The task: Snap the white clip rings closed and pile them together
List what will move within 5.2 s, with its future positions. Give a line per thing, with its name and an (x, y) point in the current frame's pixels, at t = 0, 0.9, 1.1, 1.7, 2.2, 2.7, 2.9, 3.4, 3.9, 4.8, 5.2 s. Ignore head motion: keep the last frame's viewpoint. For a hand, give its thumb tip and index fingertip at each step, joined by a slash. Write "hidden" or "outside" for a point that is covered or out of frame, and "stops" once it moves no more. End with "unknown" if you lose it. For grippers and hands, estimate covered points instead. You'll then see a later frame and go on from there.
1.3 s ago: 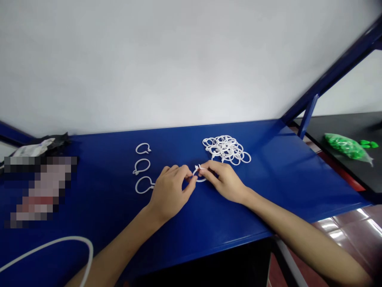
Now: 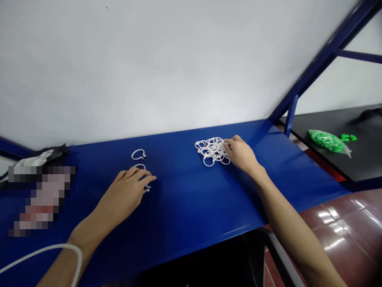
white plastic clip ring: (145, 187) (186, 176) (186, 177) hidden hidden hidden hidden hidden hidden hidden hidden
white plastic clip ring: (138, 155) (138, 155) (138, 155) (138, 155) (138, 155) (150, 154) (174, 169) (179, 177) (181, 186) hidden hidden
white plastic clip ring: (138, 168) (138, 168) (138, 168) (138, 168) (138, 168) (138, 168) (138, 168) (138, 168) (138, 168) (149, 165) (154, 163)
left hand: (144, 184)/(157, 180) (183, 175)/(183, 175) (183, 175)/(184, 175) (183, 184)/(186, 183) (153, 156)/(147, 151) (153, 157)/(152, 159) (174, 170)/(176, 172) (182, 177)/(183, 178) (184, 186)/(187, 189) (144, 166)/(138, 166) (157, 171)/(166, 165)
right hand: (224, 144)/(223, 143) (190, 175)/(185, 175) (189, 179)/(184, 180) (188, 184)/(188, 188) (205, 149)/(202, 150) (202, 153)/(199, 153) (191, 171)/(187, 164) (186, 180)/(185, 181) (188, 187)/(187, 193) (206, 151)/(204, 149) (203, 156)/(201, 152)

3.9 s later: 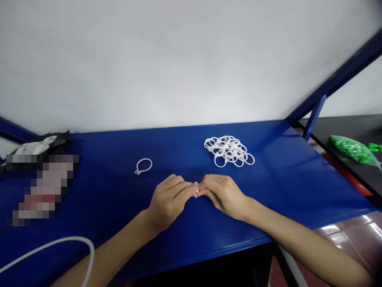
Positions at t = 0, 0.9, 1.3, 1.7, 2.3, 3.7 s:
white plastic clip ring: (144, 165) (157, 161) (162, 159) (188, 175) (191, 178) hidden
left hand: (195, 188)/(199, 192) (150, 161)/(144, 160) (164, 168)/(173, 162) (190, 184)/(195, 186) (191, 177)/(192, 174) (186, 176)/(185, 162)
right hand: (200, 190)/(197, 196) (219, 150)/(217, 148) (216, 156)/(213, 150) (201, 179)/(191, 169) (199, 182)/(198, 181) (206, 171)/(203, 166)

